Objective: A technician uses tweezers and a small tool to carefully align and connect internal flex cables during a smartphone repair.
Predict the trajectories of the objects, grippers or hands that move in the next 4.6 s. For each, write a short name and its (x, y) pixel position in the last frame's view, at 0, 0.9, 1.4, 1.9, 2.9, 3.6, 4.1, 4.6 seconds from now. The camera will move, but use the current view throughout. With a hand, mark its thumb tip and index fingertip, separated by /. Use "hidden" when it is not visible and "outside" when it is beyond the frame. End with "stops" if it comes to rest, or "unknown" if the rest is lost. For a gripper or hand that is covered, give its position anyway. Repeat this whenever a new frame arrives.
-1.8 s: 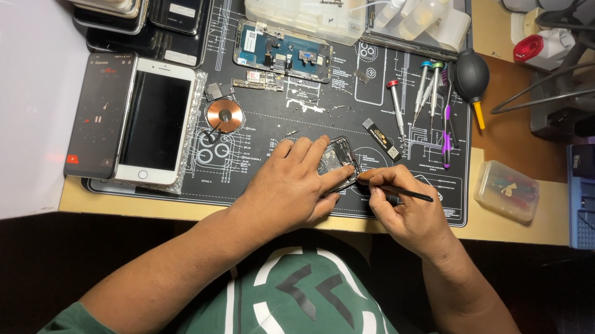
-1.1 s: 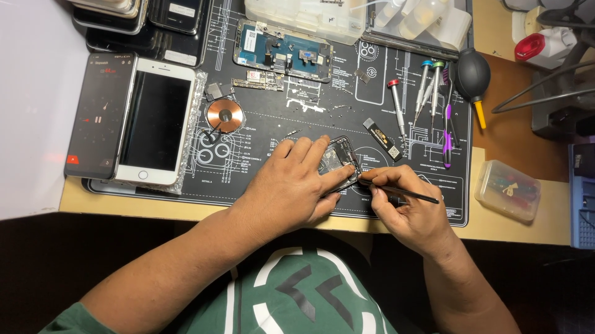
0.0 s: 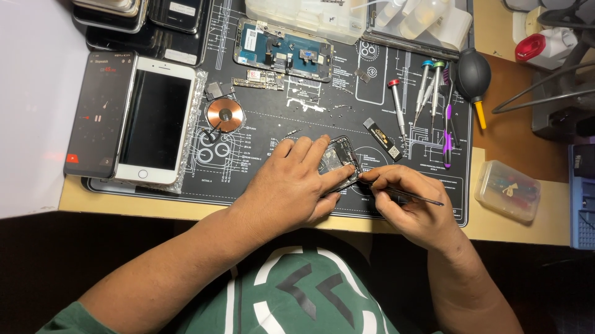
black precision tweezers: (402, 192) (402, 188) (409, 173) (404, 177) stops
right hand: (375, 190)/(375, 188) (380, 187)/(375, 186) (379, 179)/(380, 172) (373, 182)/(377, 176) (373, 179)/(369, 174) stops

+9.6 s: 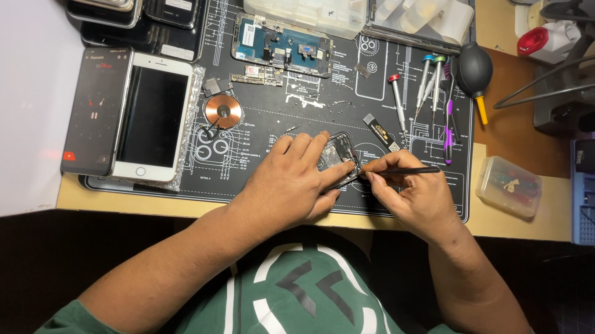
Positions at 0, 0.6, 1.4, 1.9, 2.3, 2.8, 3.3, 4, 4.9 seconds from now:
black precision tweezers: (401, 172) (400, 180) (404, 177) (404, 170) (401, 171) (401, 176) (403, 175) (397, 181) (402, 186)

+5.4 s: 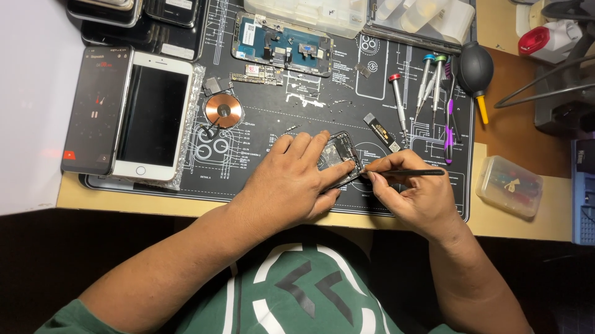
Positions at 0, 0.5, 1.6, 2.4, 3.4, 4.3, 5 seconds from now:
right hand: (372, 175)/(379, 172) (372, 176)/(377, 173) (373, 182)/(372, 183) (381, 172)/(386, 169) (372, 174)/(374, 170) (376, 181)/(371, 178) (377, 183)/(373, 180)

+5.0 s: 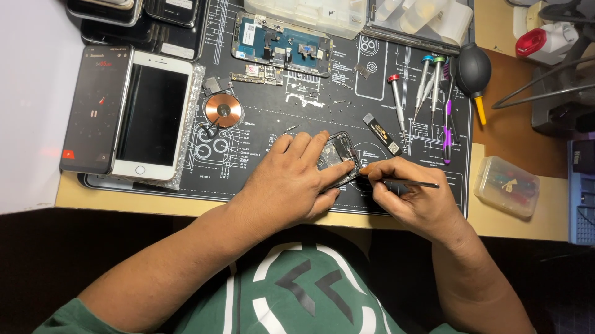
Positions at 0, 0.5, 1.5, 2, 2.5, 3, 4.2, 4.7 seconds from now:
black precision tweezers: (401, 181) (402, 178) (402, 193) (392, 211) (388, 216) (397, 205) stops
right hand: (376, 182)/(372, 180) (372, 182)/(373, 175) (375, 188)/(372, 183) (370, 196)/(368, 191) (368, 198)/(367, 194) (373, 191)/(372, 188) stops

